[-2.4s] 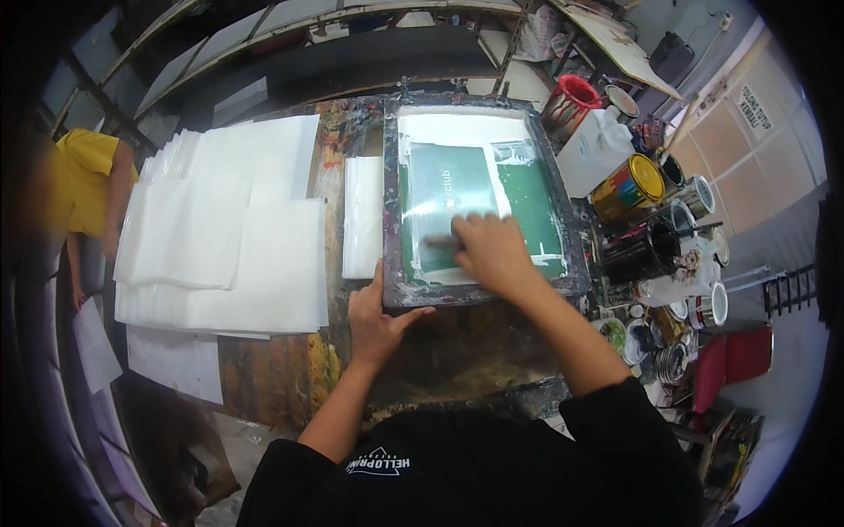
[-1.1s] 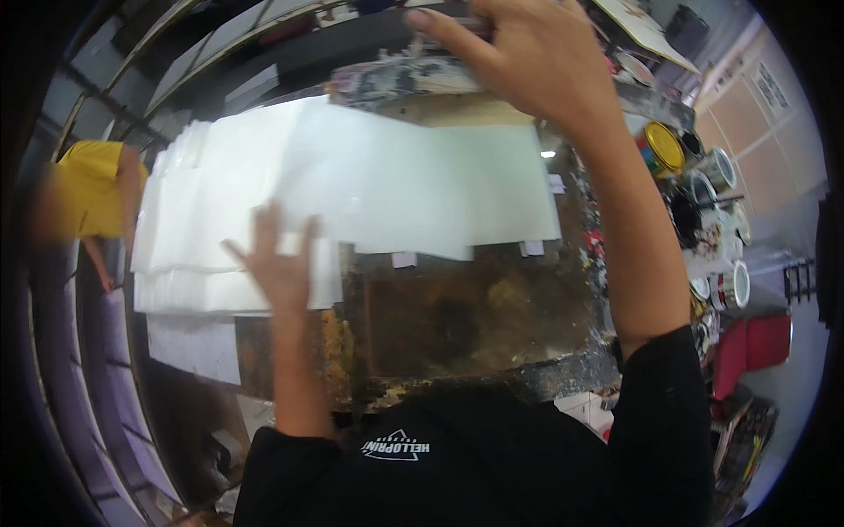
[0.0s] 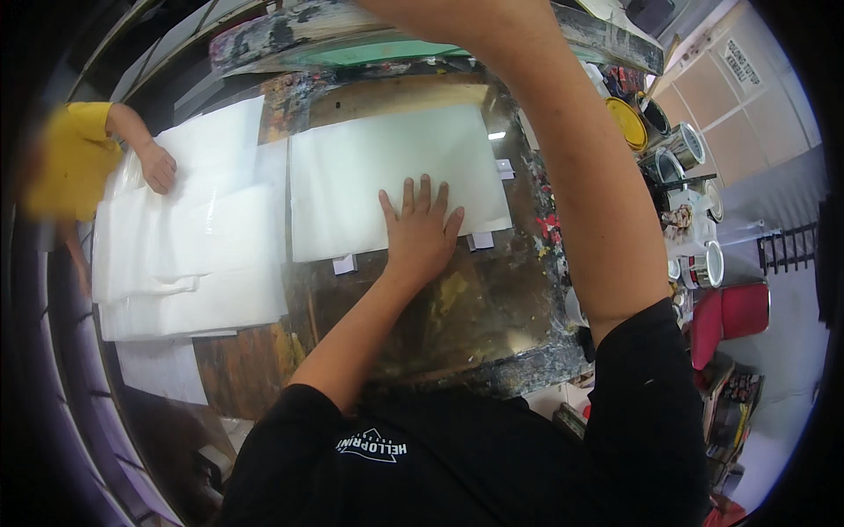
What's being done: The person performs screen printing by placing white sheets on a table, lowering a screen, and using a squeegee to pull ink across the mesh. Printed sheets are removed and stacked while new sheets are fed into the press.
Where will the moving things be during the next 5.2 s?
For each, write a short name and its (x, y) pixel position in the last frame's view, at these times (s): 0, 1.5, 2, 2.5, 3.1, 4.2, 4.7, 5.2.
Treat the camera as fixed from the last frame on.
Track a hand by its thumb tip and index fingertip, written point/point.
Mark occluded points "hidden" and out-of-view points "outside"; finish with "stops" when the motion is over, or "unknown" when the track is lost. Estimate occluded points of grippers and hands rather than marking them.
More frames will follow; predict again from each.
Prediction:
screen printing frame with green mesh: (429, 46) (430, 166) (430, 166) (434, 159) (402, 49) (417, 45) (428, 24) (433, 51)
wooden squeegee: hidden (409, 221) (391, 103) (410, 238) outside hidden hidden outside
white translucent sheet: (398, 182) (312, 198) (312, 198) (312, 198) (391, 183) (72, 270) stops
left hand: (452, 213)/(441, 184) (394, 297)/(335, 247) (397, 299)/(332, 242) (387, 275)/(327, 231) (402, 278)/(341, 239) (443, 235)/(439, 200) (454, 228)/(450, 196) (451, 217)/(439, 182)
right hand: outside (424, 235)/(412, 213) (399, 111)/(394, 95) (402, 253)/(426, 222) outside/(422, 22) outside/(420, 3) outside (304, 9)/(398, 7)

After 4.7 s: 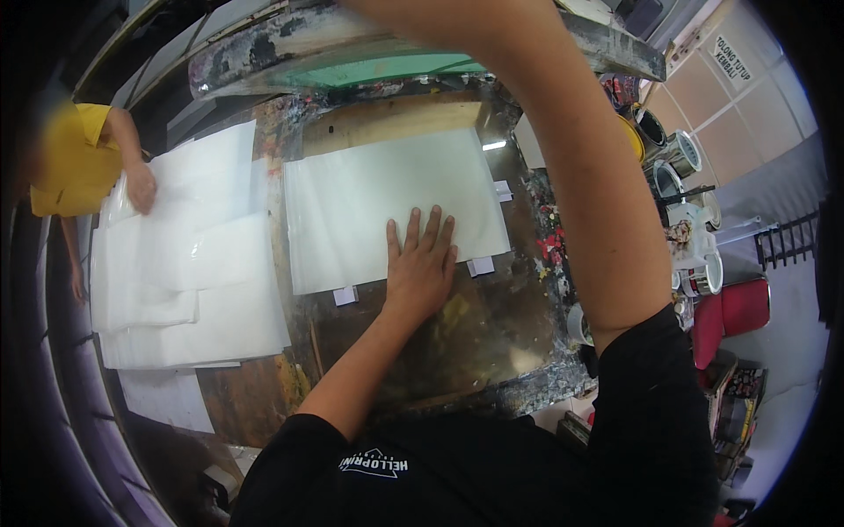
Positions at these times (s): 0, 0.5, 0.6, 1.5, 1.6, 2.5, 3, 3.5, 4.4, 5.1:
screen printing frame with green mesh: (422, 50) (428, 79) (433, 89) (428, 187) (428, 187) (426, 142) (395, 72) (386, 87) (422, 65) (422, 66)
wooden squeegee: hidden (365, 2) (359, 24) (391, 166) (388, 126) (389, 146) (354, 8) (368, 19) hidden hidden
white translucent sheet: (396, 211) (392, 209) (392, 209) (392, 209) (392, 209) (392, 209) (388, 210) (316, 215) (207, 219) (207, 219)
white translucent sheet: hidden hidden hidden hidden hidden hidden hidden (434, 227) (389, 209) (401, 209)
left hand: (453, 250)/(447, 218) (449, 240)/(436, 204) (420, 226)/(391, 185) (393, 324)/(335, 272) (394, 324)/(334, 268) (360, 248)/(276, 190) (406, 303)/(337, 265) (268, 260)/(221, 247) (448, 242)/(442, 212) (459, 244)/(451, 209)
right hand: outside/(406, 2) (288, 38)/(389, 30) (287, 64)/(385, 43) (401, 179)/(396, 160) (394, 133)/(392, 119) (338, 160)/(415, 124) (291, 12)/(422, 43) (297, 52)/(408, 44) outside/(416, 18) outside/(412, 10)

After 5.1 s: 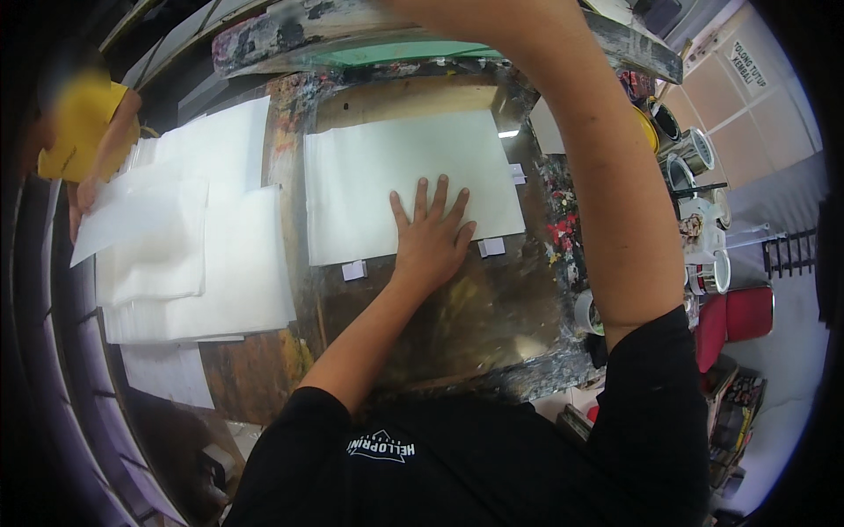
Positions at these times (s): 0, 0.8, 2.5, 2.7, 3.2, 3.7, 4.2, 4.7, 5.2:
screen printing frame with green mesh: (442, 42) (437, 160) (411, 88) (415, 58) (424, 74) (433, 57) (449, 55) (441, 50) (417, 73)
wooden squeegee: hidden (413, 219) (389, 19) outside (382, 2) hidden hidden hidden (388, 16)
white translucent sheet: (413, 187) (311, 205) (311, 205) (398, 187) (336, 188) (209, 209) stops
white translucent sheet: hidden hidden hidden hidden (471, 200) (406, 191) (412, 184) (412, 187) (406, 195)
left hand: (470, 225)/(462, 190) (400, 281)/(342, 222) (330, 249)/(312, 248) (332, 248)/(319, 249) (224, 216)/(214, 223) (483, 226)/(468, 189) (470, 201)/(464, 178) (484, 222)/(477, 190) (419, 178)/(376, 142)
right hand: outside (441, 227)/(425, 202) (332, 36)/(435, 37) outside/(441, 23) (316, 12)/(431, 29) outside/(432, 6) outside/(437, 0) outside/(432, 2) (339, 33)/(434, 38)

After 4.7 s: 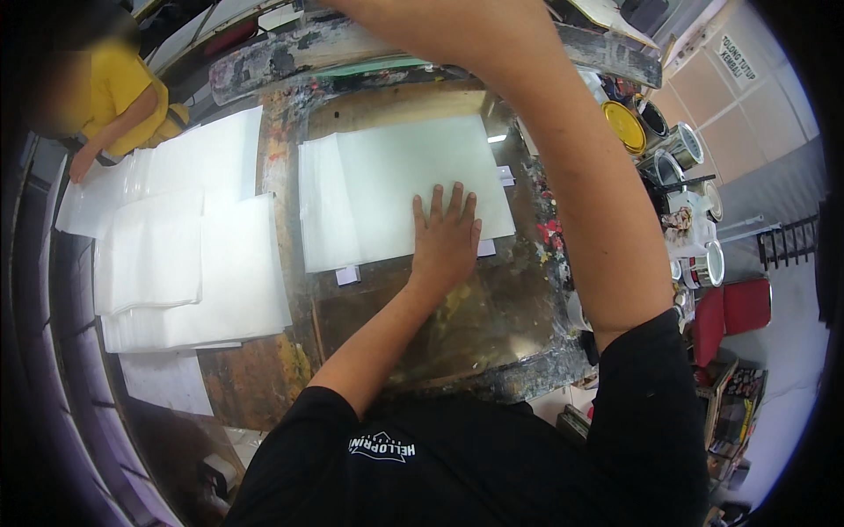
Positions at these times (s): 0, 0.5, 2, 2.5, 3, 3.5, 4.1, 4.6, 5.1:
screen printing frame with green mesh: (429, 55) (409, 77) (430, 167) (417, 103) (419, 84) (419, 75) (436, 69) (429, 55) (433, 55)
wooden squeegee: hidden (377, 24) (422, 243) (384, 39) (387, 25) (390, 17) outside hidden hidden
white translucent sheet: (406, 191) (399, 198) (399, 198) (399, 198) (391, 192) (395, 194) (362, 175) (226, 208) (226, 208)
white translucent sheet: hidden hidden hidden hidden hidden hidden (465, 204) (402, 193) (405, 192)
left hand: (477, 224)/(471, 193) (411, 181)/(368, 147) (393, 286)/(332, 239) (332, 249)/(307, 254) (329, 249)/(309, 249) (331, 217)/(315, 217) (250, 183)/(244, 192) (460, 232)/(449, 196) (467, 232)/(454, 194)
right hand: outside/(419, 9) (330, 42)/(422, 44) (422, 252)/(433, 222) (328, 47)/(430, 46) (321, 28)/(426, 33) (322, 23)/(422, 26) outside/(418, 20) outside/(422, 8) outside/(422, 6)

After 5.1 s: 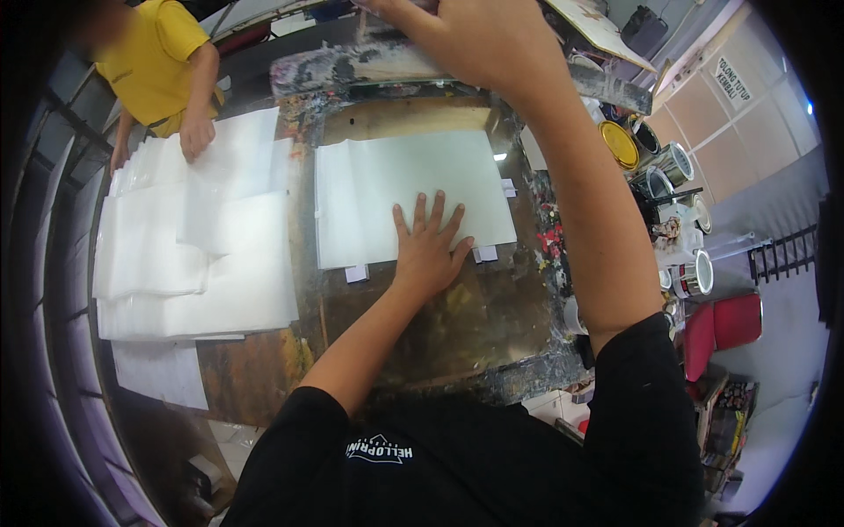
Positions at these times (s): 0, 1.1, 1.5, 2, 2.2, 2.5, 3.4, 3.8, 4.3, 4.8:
screen printing frame with green mesh: (451, 72) (437, 175) (437, 175) (439, 141) (433, 106) (431, 83) (430, 90) (445, 67) (467, 71) (458, 80)
wooden squeegee: hidden (407, 137) (410, 147) (424, 146) (420, 59) (423, 31) (425, 40) hidden hidden hidden
white translucent sheet: (414, 198) (334, 206) (334, 206) (334, 206) (334, 206) (413, 198) (390, 178) (250, 197) stops
white translucent sheet: hidden hidden hidden hidden hidden hidden (404, 252) (414, 194) stops
left hand: (469, 240)/(458, 203) (400, 307)/(347, 250) (400, 301)/(345, 245) (368, 207)/(312, 169) (331, 217)/(311, 209) (332, 224)/(318, 213) (295, 177)/(290, 173) (442, 233)/(430, 196) (467, 233)/(463, 203) (467, 228)/(464, 201)
right hand: outside/(449, 29) (413, 147)/(408, 132) (416, 158)/(414, 143) (391, 155)/(452, 133) (364, 70)/(450, 73) (361, 26)/(456, 57) (365, 43)/(446, 51) (362, 0)/(449, 32) outside/(443, 24) (360, 12)/(442, 37)

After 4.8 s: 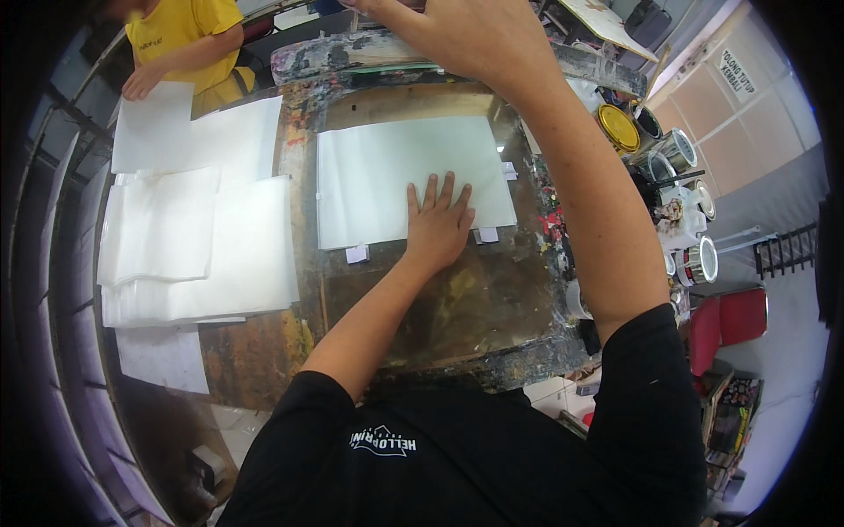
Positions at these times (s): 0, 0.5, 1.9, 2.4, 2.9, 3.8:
screen printing frame with green mesh: (451, 59) (440, 55) (439, 163) (440, 132) (433, 59) (442, 140)
wooden squeegee: hidden (411, 5) (405, 114) (419, 161) (408, 2) (420, 179)
white translucent sheet: (415, 180) (409, 181) (332, 193) (332, 193) (417, 181) (217, 217)
left hand: (468, 212)/(465, 185) (479, 216)/(469, 182) (400, 288)/(344, 230) (376, 207)/(318, 165) (332, 203)/(321, 202) (391, 231)/(331, 179)
right hand: outside/(435, 20) (357, 5)/(436, 24) (409, 125)/(404, 110) (393, 165)/(445, 141) outside/(441, 28) (416, 189)/(425, 149)

